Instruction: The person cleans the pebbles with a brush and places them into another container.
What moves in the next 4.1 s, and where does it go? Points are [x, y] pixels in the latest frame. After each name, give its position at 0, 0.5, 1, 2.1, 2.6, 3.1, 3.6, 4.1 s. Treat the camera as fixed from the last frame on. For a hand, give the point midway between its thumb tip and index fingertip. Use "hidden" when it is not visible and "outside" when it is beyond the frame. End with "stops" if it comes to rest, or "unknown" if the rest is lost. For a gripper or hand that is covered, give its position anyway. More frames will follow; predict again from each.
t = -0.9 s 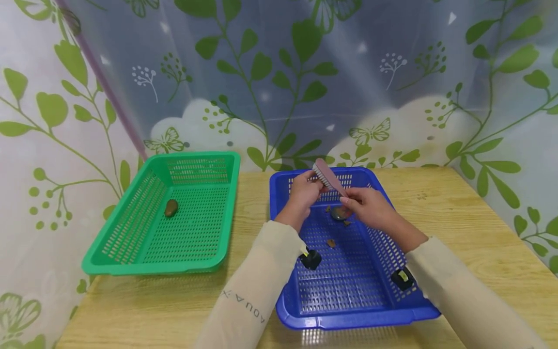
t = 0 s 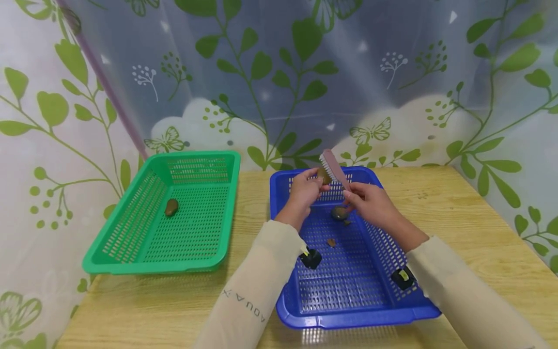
pink cleaning brush: [338, 172] [331, 181] [343, 177] [332, 177] [345, 174] stops
light tan pebble: [323, 176] [321, 176] [320, 175] hidden [324, 176] [317, 172] [314, 168] [282, 147]
left hand: [319, 173] [318, 178] [313, 173] [321, 172] [319, 171] [312, 168] [314, 163] [281, 146]
right hand: [341, 191] [337, 203] [344, 197] [339, 199] [345, 194] stops

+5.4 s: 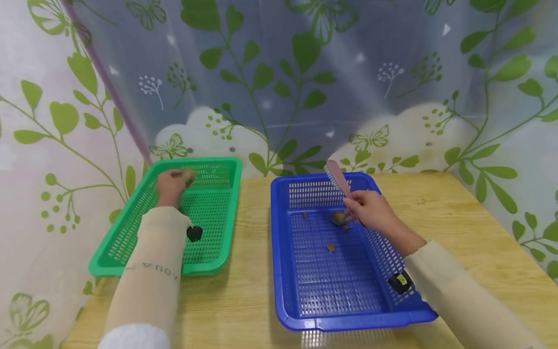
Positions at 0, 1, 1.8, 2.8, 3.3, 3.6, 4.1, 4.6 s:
pink cleaning brush: [341, 180] [340, 182] [343, 178] [355, 165] [350, 167] [348, 169] stops
light tan pebble: [188, 175] [194, 203] hidden [189, 204] stops
left hand: [191, 173] [198, 203] [224, 153] [325, 178] [332, 201] [335, 210] [338, 213] [340, 217]
right hand: [342, 200] [342, 200] [345, 196] [351, 185] [349, 187] stops

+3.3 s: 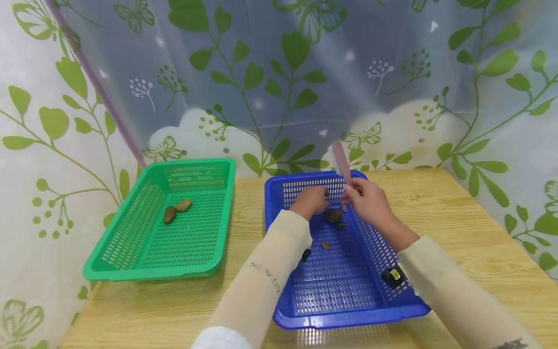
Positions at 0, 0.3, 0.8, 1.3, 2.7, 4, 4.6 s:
pink cleaning brush: [343, 165] [341, 168] [340, 170] [340, 170] [334, 175] [331, 184] [339, 175]
dark gray pebble: [333, 216] [333, 216] [336, 216] [337, 216] [321, 185] stops
left hand: [326, 199] [329, 208] [333, 211] [334, 215] [320, 181] stops
right hand: [341, 185] [341, 186] [340, 189] [340, 189] [337, 192] [335, 199] [340, 193]

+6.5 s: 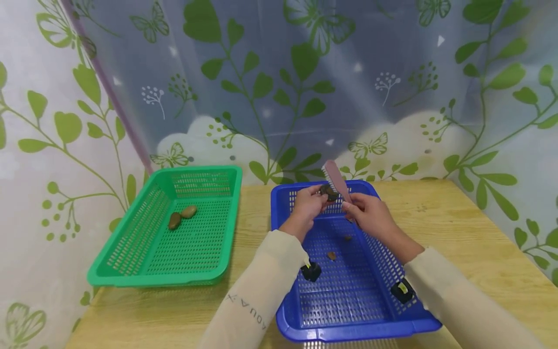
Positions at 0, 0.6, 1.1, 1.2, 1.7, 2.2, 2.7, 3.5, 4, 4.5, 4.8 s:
pink cleaning brush: [339, 182] [331, 195] [335, 195] [334, 195] [345, 187] [332, 190] [330, 194] [338, 191] [353, 175] [346, 173] [343, 175]
dark gray pebble: [329, 193] [317, 194] [319, 193] [319, 193] [324, 193] [319, 194] [314, 192] [322, 191] stops
right hand: [341, 200] [336, 216] [340, 213] [341, 213] [345, 208] [338, 208] [338, 211] [342, 211] [348, 195] [345, 191] [343, 194]

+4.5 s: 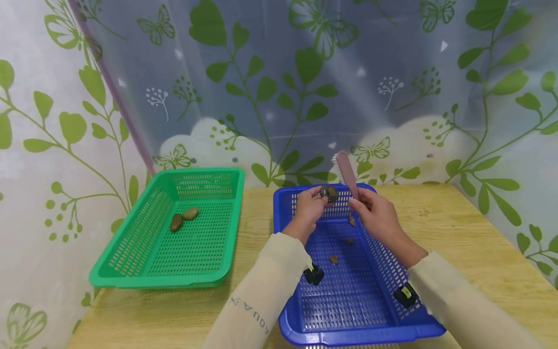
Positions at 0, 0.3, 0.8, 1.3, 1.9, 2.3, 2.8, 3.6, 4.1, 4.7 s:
pink cleaning brush: [349, 175] [346, 178] [336, 192] [348, 187] [344, 181] [332, 194] [342, 190] [343, 180] [333, 193] [345, 186]
right hand: [347, 194] [346, 197] [342, 211] [348, 207] [344, 200] [339, 213] [345, 210] [343, 199] [339, 214] [347, 206]

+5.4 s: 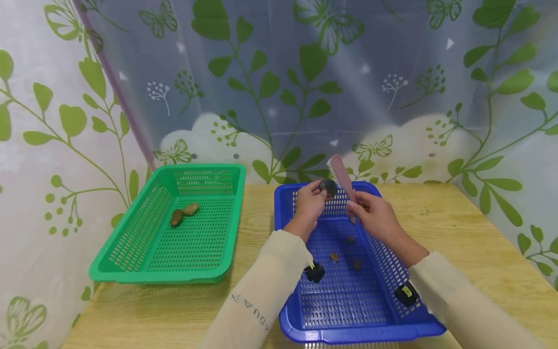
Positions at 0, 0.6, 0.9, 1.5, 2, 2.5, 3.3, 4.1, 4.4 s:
pink cleaning brush: [344, 179] [334, 193] [343, 190] [351, 176] [336, 188] [346, 190] [341, 186] [342, 193] [347, 191]
right hand: [345, 198] [340, 211] [346, 210] [349, 197] [341, 207] [346, 211] [344, 203] [344, 214] [348, 212]

